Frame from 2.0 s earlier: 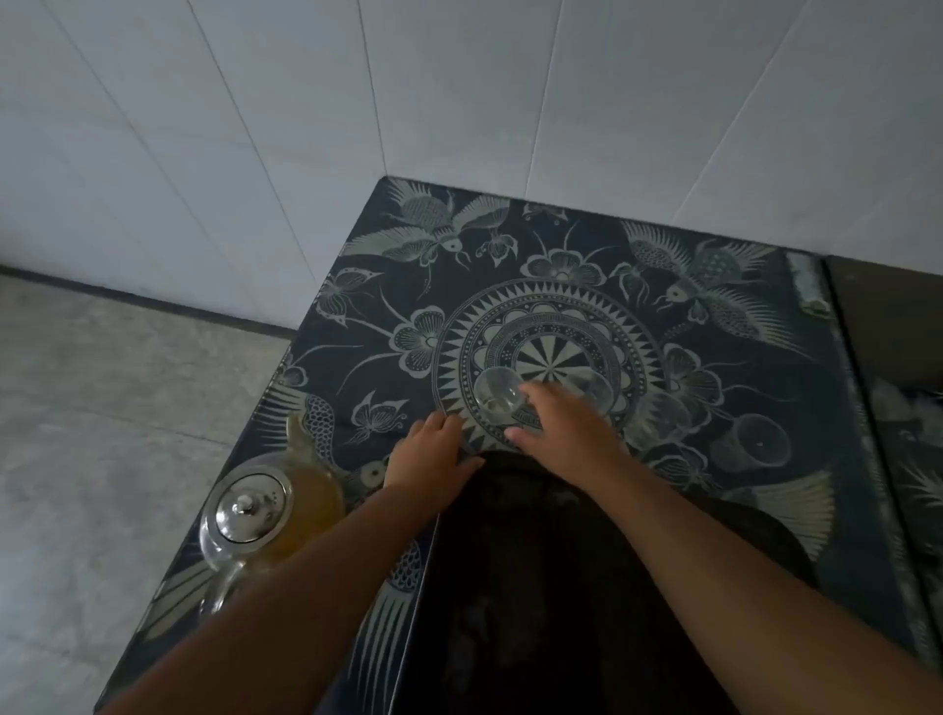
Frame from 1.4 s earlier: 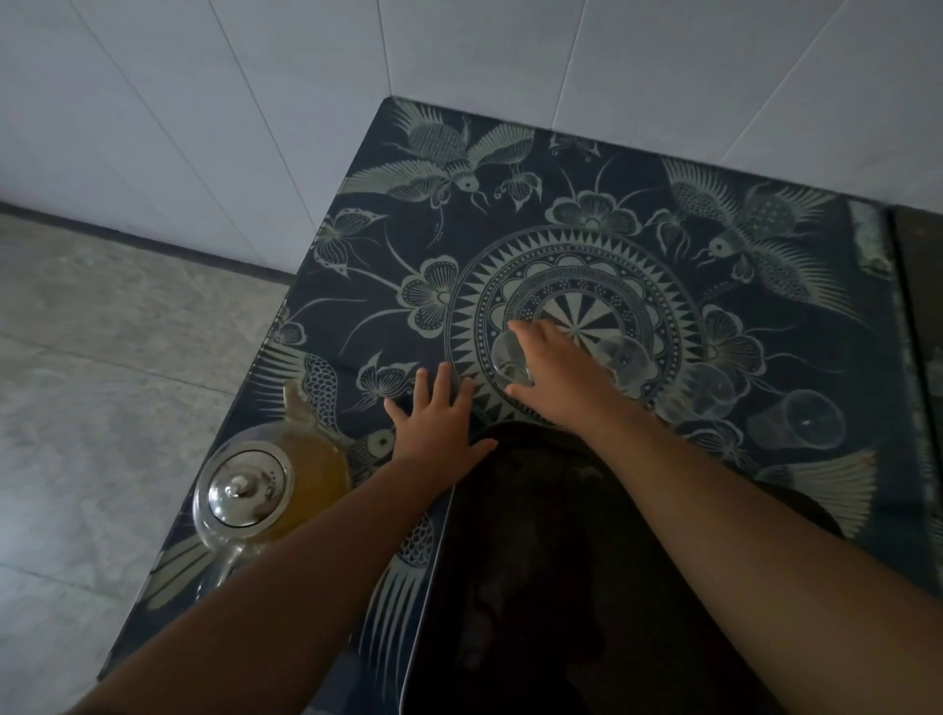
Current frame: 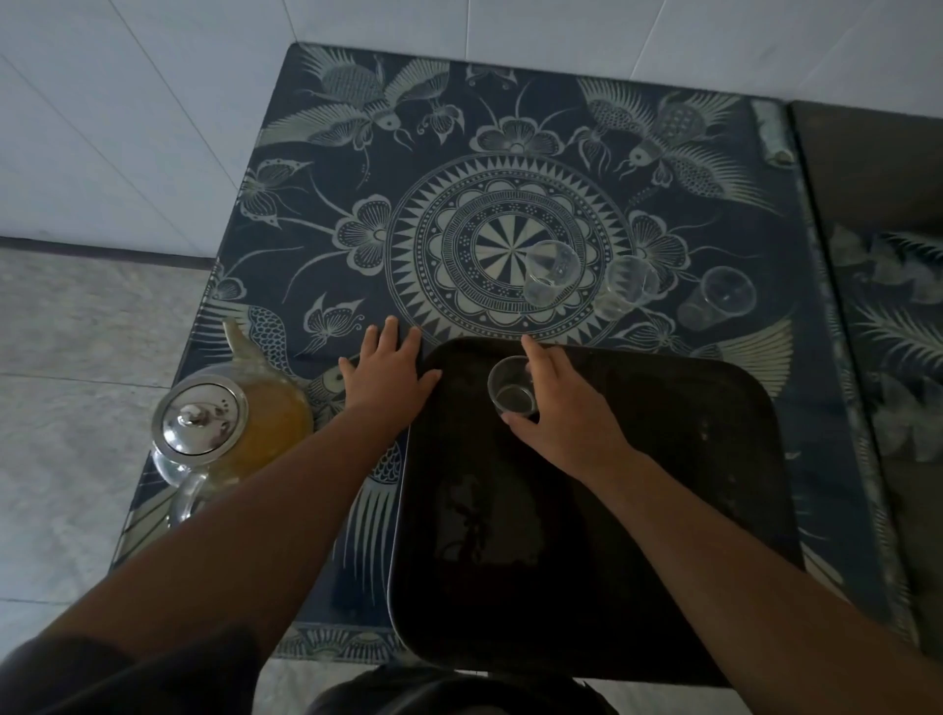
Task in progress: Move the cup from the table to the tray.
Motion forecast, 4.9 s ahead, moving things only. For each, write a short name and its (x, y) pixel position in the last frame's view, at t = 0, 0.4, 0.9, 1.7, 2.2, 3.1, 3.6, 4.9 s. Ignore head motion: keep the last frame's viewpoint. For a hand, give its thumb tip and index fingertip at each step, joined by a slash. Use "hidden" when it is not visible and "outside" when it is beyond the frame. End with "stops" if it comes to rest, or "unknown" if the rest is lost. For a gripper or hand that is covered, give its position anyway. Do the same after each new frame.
clear plastic cup: (550, 273) (550, 273) (550, 273) (550, 273) (551, 267) (602, 387) (606, 403) (610, 405)
right hand: (502, 412)/(527, 332) (494, 422)/(521, 340) (492, 434)/(527, 343) (528, 297)/(560, 227) (539, 289)/(555, 228) (590, 412)/(610, 349) (592, 427)/(613, 364) (612, 307)/(637, 248)

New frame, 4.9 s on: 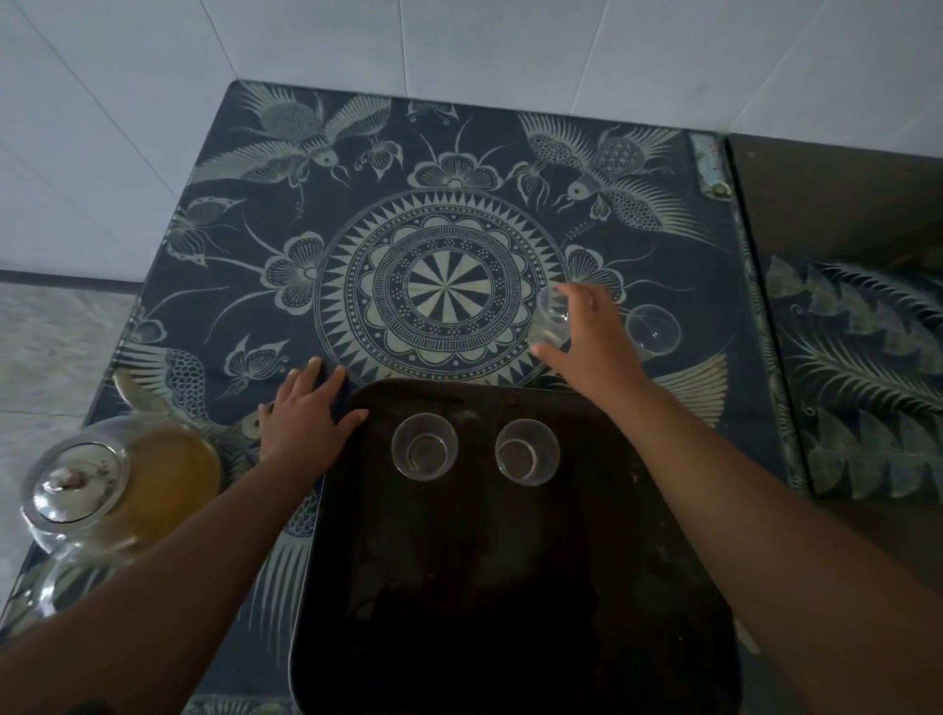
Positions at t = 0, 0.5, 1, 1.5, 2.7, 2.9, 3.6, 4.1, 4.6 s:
clear plastic cup: (556, 314) (539, 324) (533, 325) (570, 338) (614, 463) stops
clear plastic cup: (650, 333) (650, 333) (650, 333) (650, 333) (650, 333) (650, 333) (647, 337) (642, 335) (680, 375)
right hand: (533, 348)/(556, 289) (534, 337)/(549, 295) (528, 339)/(542, 327) (561, 357)/(582, 308) (598, 492)/(649, 424) (594, 496)/(652, 427) (631, 362)/(657, 316) (629, 348)/(659, 300) (668, 390)/(707, 337)

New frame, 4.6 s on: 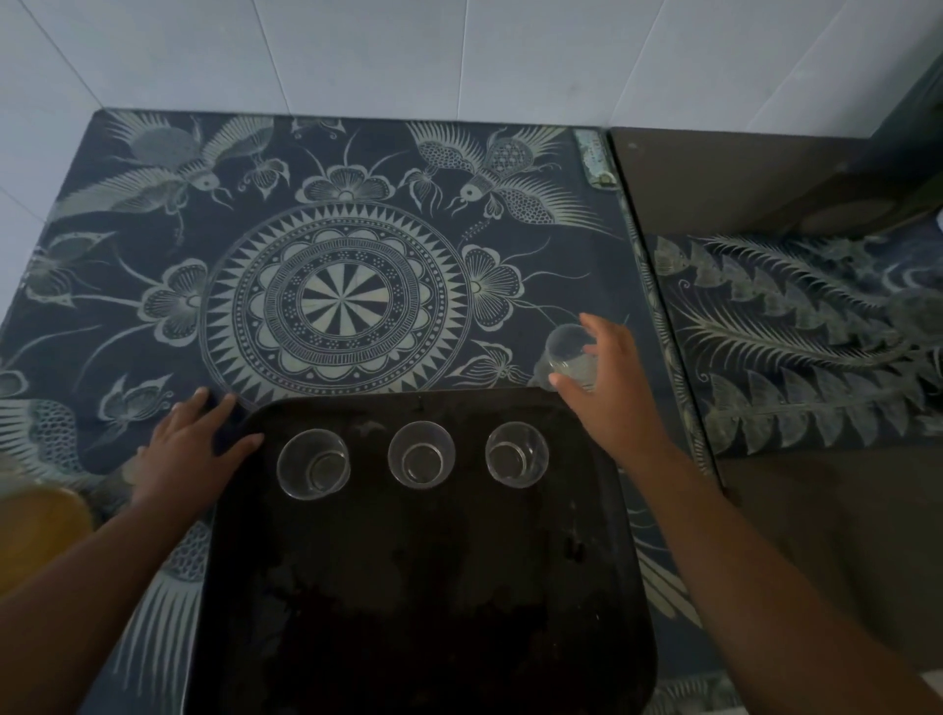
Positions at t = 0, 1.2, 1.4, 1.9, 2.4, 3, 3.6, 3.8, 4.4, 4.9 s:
clear plastic cup: (314, 464) (314, 464) (314, 464) (314, 464) (314, 464) (314, 464) (328, 463) (330, 467) (329, 486) (325, 490)
clear plastic cup: (421, 454) (421, 454) (421, 454) (421, 454) (421, 454) (421, 454) (417, 457) (415, 465) (353, 572) (309, 626)
clear plastic cup: (569, 357) (590, 453) stops
left hand: (258, 438)/(229, 396) (256, 434)/(228, 398) (250, 455)/(236, 425) (227, 538)/(226, 509) (294, 560)/(292, 524) (338, 521)/(327, 490) (344, 496)/(318, 404) (345, 499)/(320, 404) (334, 527)/(330, 440) (334, 528)/(322, 435)
right hand: (554, 373)/(583, 317) (571, 482)/(605, 413) (574, 488)/(610, 420) (518, 577)/(561, 508) (403, 589)/(426, 528) (396, 532)/(411, 481) (400, 481)/(402, 411) (398, 490)/(401, 419) (325, 613)/(340, 515) (276, 677)/(303, 564)

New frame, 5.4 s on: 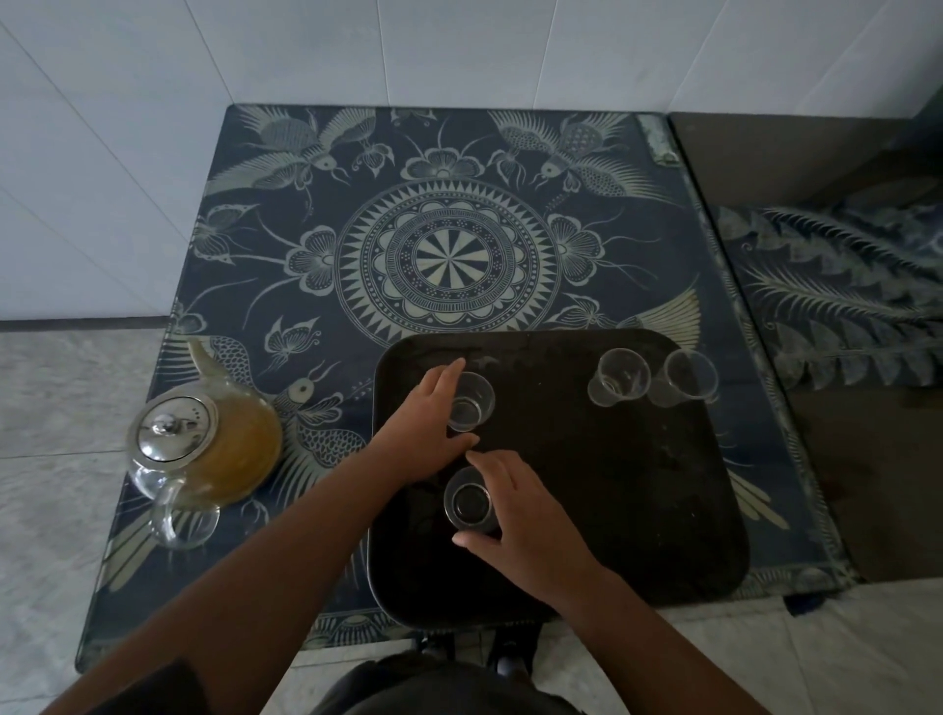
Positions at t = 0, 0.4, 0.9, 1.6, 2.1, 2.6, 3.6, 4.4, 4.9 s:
clear plastic cup: (684, 377) (684, 377) (684, 377) (683, 376) (674, 376) (668, 422) (627, 486) stops
left hand: (477, 438)/(459, 353) (477, 419)/(457, 349) (566, 397)/(555, 343) (640, 394)/(622, 343) (638, 394)/(620, 335) (633, 402)/(624, 346) (629, 413)/(614, 354) (623, 415)/(609, 351) (621, 425)/(599, 351)
right hand: (452, 532)/(468, 448) (480, 488)/(495, 430) (599, 419)/(599, 389) (683, 398)/(684, 339) (678, 392)/(686, 339) (668, 443)/(675, 386) (622, 511)/(631, 444) stops

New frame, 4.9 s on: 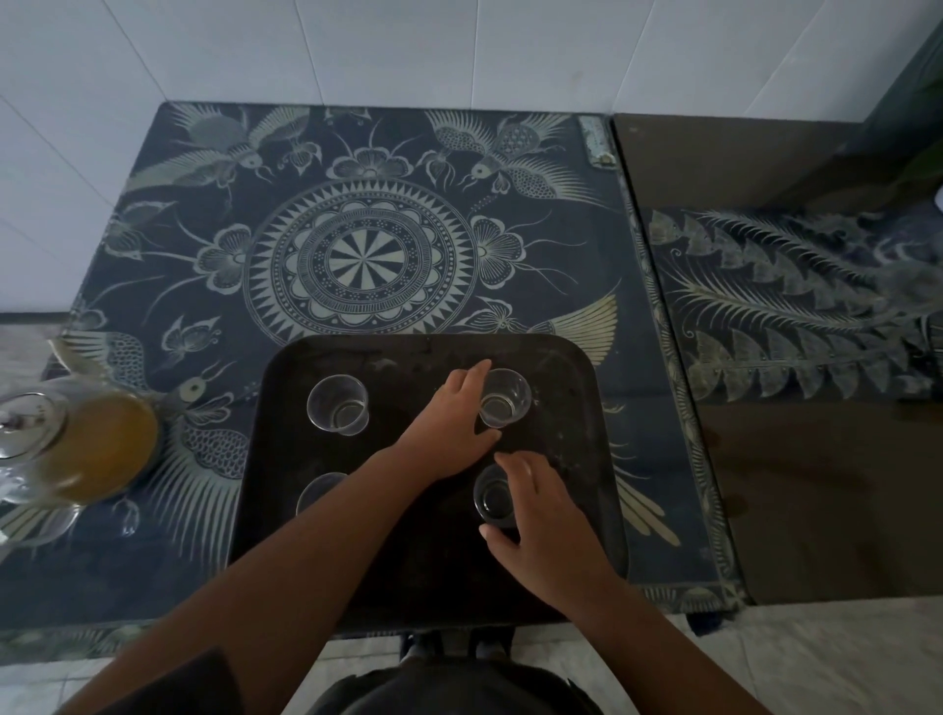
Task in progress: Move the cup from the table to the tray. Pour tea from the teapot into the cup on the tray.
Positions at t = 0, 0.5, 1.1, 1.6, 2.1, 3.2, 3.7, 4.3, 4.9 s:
left hand: (498, 434)/(484, 357) (463, 447)/(437, 379) (397, 499)/(392, 428) (337, 566)/(340, 496) (324, 584)/(325, 540) (21, 592)/(50, 570) outside (45, 376)/(64, 383) (81, 371)/(87, 372)
right hand: (479, 525)/(497, 452) (469, 501)/(482, 435) (445, 516)/(469, 452) (430, 593)/(449, 528) (413, 601)/(426, 543) (89, 558)/(116, 523) (9, 553)/(33, 523) outside (38, 449)/(15, 504)

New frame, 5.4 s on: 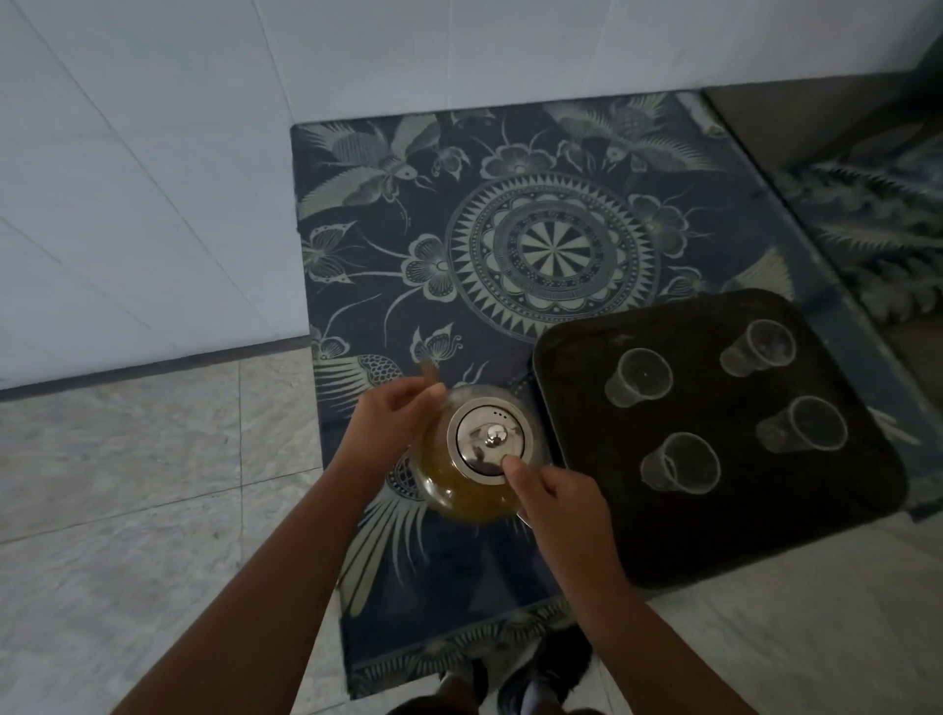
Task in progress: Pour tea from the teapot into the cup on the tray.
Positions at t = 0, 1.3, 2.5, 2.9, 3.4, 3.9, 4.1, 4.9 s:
glass teapot with metal lid: (477, 453) (808, 411) (875, 567) (842, 573) (835, 569) (834, 559) stops
left hand: (439, 389)/(449, 395) (718, 353)/(719, 364) (776, 492)/(786, 500) (752, 504)/(758, 508) (738, 501)/(751, 512) (738, 498)/(755, 507) (739, 497)/(758, 508) (745, 502)/(767, 515)
right hand: (507, 459)/(528, 514) (897, 395)/outside outside (912, 557)/outside (885, 532)/outside (867, 508)/outside (862, 504)/outside (855, 500)/outside

